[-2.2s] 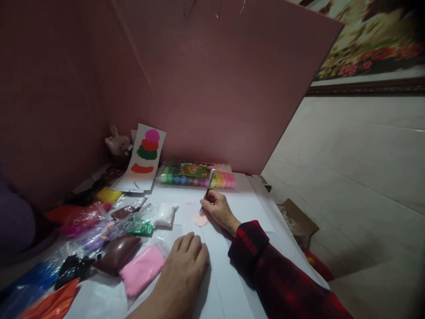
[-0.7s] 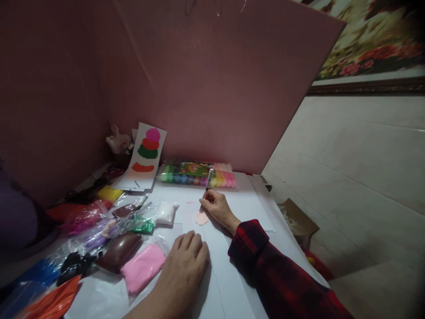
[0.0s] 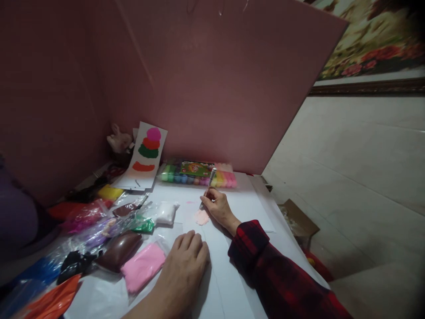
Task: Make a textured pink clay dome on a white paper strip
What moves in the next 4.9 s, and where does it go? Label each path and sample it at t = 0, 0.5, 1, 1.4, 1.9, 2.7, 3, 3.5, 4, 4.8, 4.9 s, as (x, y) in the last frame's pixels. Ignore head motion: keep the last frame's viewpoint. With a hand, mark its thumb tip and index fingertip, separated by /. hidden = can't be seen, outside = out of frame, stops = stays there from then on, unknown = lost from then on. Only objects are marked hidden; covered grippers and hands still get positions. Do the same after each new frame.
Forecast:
right hand: (202, 196)/(205, 201) (204, 195)/(206, 199) (204, 198)/(207, 202) (202, 199)/(206, 204) (210, 198)/(213, 202) (204, 200)/(207, 205) (208, 198)/(210, 203) (209, 200)/(212, 204) (207, 202)/(211, 204) (204, 196)/(207, 199) (205, 195)/(208, 198)

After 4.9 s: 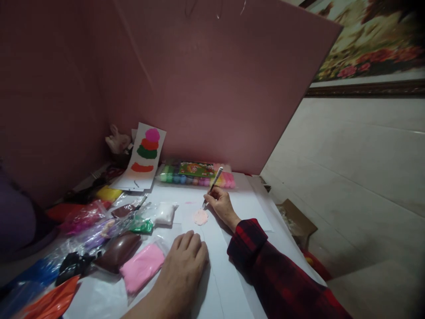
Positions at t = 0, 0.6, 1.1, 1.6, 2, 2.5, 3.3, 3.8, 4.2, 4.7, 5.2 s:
metal tweezers: (212, 187) (215, 187) (215, 190) (218, 191) (216, 200) (219, 198) (218, 199) (219, 198) (220, 196) (221, 197) (216, 198)
right hand: (204, 196)/(207, 198) (206, 195)/(209, 199) (208, 198)/(211, 202) (211, 198)/(214, 202) (208, 208)/(210, 212) (212, 205)/(214, 210) (212, 210)/(214, 214) (215, 206)/(217, 211) (213, 203)/(215, 208) (212, 204)/(214, 207) (210, 206)/(212, 210)

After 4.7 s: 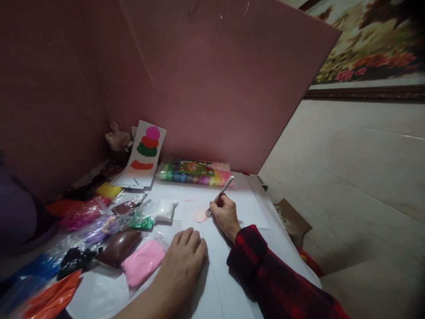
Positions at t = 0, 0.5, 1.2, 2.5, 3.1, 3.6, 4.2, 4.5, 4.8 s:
metal tweezers: (220, 195) (216, 196) (220, 193) (216, 193) (216, 191) (213, 192) (217, 191) (218, 190) (229, 184)
right hand: (211, 202)/(213, 205) (210, 203)/(212, 207) (212, 200)/(213, 204) (209, 199)/(210, 203) (209, 198)/(211, 203) (207, 198)/(208, 203) (210, 196)/(211, 201) (210, 196)/(212, 200) (219, 189)/(220, 193)

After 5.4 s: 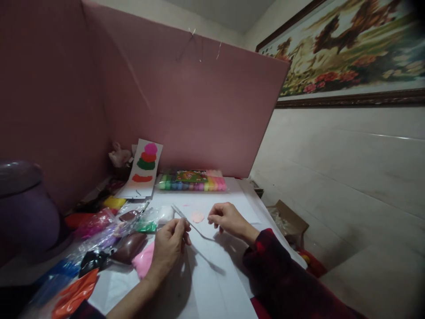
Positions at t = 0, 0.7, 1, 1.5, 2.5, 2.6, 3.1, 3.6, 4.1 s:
metal tweezers: (187, 222) (194, 225) (179, 226) (179, 223) (175, 217) stops
left hand: (188, 217)/(190, 231) (191, 223)/(191, 231) (190, 219)/(190, 231) (189, 219)/(188, 229) (191, 215)/(188, 220) (191, 216)/(190, 220) (192, 217)/(192, 222) (188, 219)/(188, 221) (185, 218)/(185, 218)
right hand: (208, 222)/(208, 226) (201, 234)/(198, 237) (209, 219)/(206, 218) (207, 209)/(217, 220) (206, 228)/(198, 217) stops

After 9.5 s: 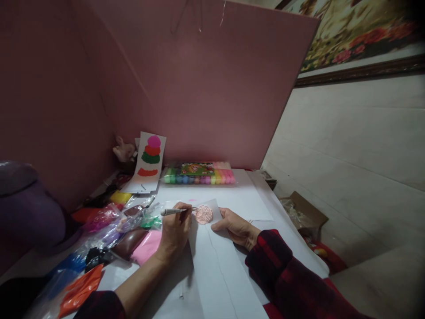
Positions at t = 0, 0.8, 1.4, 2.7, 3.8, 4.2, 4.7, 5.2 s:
metal tweezers: (179, 211) (179, 211) (179, 213) (181, 216) (182, 219) (180, 219) stops

